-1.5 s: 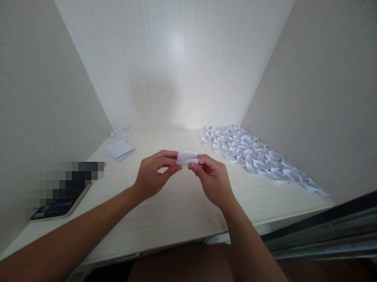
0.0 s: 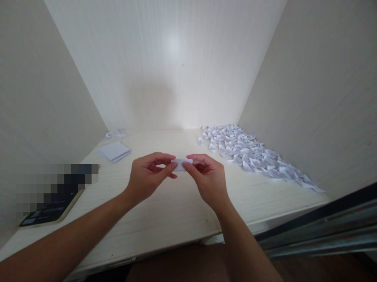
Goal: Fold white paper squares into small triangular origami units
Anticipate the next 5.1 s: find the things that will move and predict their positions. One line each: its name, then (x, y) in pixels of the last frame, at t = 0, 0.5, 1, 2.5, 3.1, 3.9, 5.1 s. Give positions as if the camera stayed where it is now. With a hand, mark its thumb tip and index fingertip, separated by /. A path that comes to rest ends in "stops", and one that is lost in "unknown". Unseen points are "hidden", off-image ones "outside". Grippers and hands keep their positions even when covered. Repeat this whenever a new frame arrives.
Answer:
small white origami paper: (181, 164) (182, 167) (181, 169) (182, 171) (182, 172) (184, 171) (178, 173)
left hand: (178, 165)/(176, 160) (179, 167)/(176, 162) (179, 165)/(178, 163) (181, 168)/(181, 169) (182, 169)/(180, 172) (184, 173)/(179, 179) (188, 179)/(184, 182)
right hand: (183, 163)/(185, 158) (184, 164)/(186, 160) (184, 164)/(185, 164) (187, 166)/(186, 171) (187, 167)/(185, 172) (188, 166)/(187, 172) (183, 167)/(182, 172)

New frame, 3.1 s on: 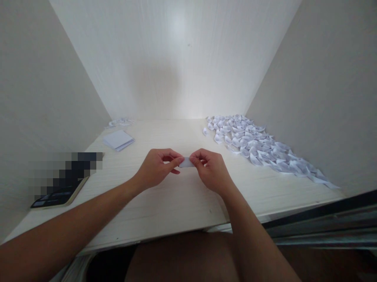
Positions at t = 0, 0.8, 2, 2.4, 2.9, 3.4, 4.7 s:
small white origami paper: (186, 162) (189, 162) (182, 163) (181, 159) (181, 156) (183, 156) (184, 160)
left hand: (187, 159)/(184, 162) (189, 163)/(183, 170) (193, 169)/(188, 173) (193, 167)/(190, 169) (193, 165)/(189, 171) (185, 154)/(185, 163) (183, 155)/(176, 158)
right hand: (192, 157)/(189, 163) (192, 156)/(191, 163) (187, 158)/(186, 163) (186, 154)/(183, 160) (185, 151)/(184, 156) (185, 150)/(187, 155) (184, 156)/(187, 156)

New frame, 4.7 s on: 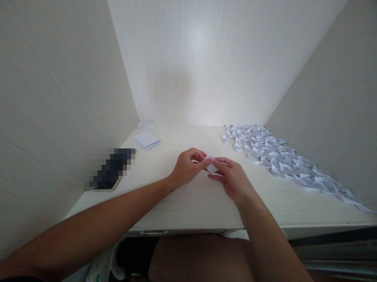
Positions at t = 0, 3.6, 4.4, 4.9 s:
small white origami paper: (211, 164) (205, 176) stops
right hand: (211, 161)/(213, 161) (209, 172)/(210, 173) (209, 171)/(207, 171) (209, 173)/(206, 171)

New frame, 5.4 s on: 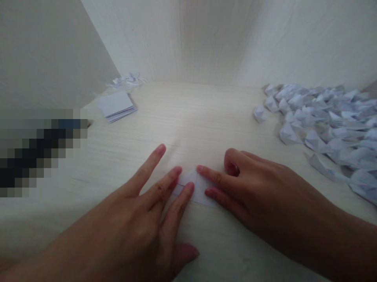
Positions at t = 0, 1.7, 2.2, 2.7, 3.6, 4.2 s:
small white origami paper: (196, 188) (200, 191) (202, 189) (202, 189) (204, 201) (209, 202)
right hand: (210, 188)/(202, 178) (224, 203)/(201, 207) (220, 197)/(205, 211) (215, 212)/(204, 208) (238, 244)/(208, 207) (211, 254)/(214, 193)

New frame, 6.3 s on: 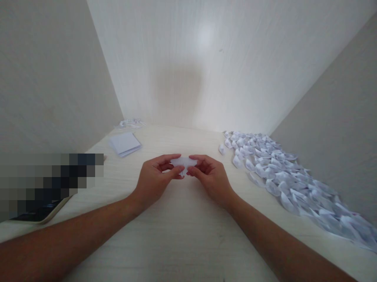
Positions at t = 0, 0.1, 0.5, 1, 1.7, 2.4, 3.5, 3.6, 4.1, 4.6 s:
small white origami paper: (184, 164) (185, 165) (184, 166) (183, 167) (185, 168) (185, 168) (185, 168) (187, 164) (188, 171) (189, 173)
left hand: (186, 166)/(181, 156) (186, 167)/(179, 157) (187, 170)/(184, 160) (189, 172)/(186, 161) (190, 171)/(187, 164) (187, 168)/(184, 160) (185, 166)/(180, 153) (187, 173)/(186, 155) (186, 172)/(188, 171) (188, 169)/(180, 163)
right hand: (188, 168)/(188, 158) (188, 168)/(189, 157) (187, 170)/(189, 159) (187, 171)/(188, 158) (188, 169)/(188, 167) (185, 169)/(195, 163) (190, 169)/(195, 164) (193, 168)/(199, 162) (196, 165)/(193, 163) (189, 169)/(193, 172)

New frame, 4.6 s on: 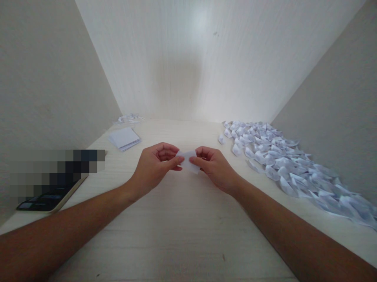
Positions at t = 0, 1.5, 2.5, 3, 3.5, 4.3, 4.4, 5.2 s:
small white origami paper: (188, 161) (187, 156) (186, 150) (187, 154) (187, 155) (188, 156) (190, 156) (188, 152)
left hand: (187, 157)/(179, 152) (183, 156)/(179, 153) (181, 151)/(174, 151) (182, 154)/(176, 152) (183, 153)/(176, 152) (183, 156)/(179, 155) (184, 158)/(181, 156) (180, 154)/(182, 151)
right hand: (187, 157)/(192, 160) (186, 159)/(190, 157) (201, 141)/(199, 143) (194, 149)/(195, 149) (195, 151)/(192, 145) (194, 155)/(197, 151) (194, 154)/(201, 152) (199, 152)/(198, 148)

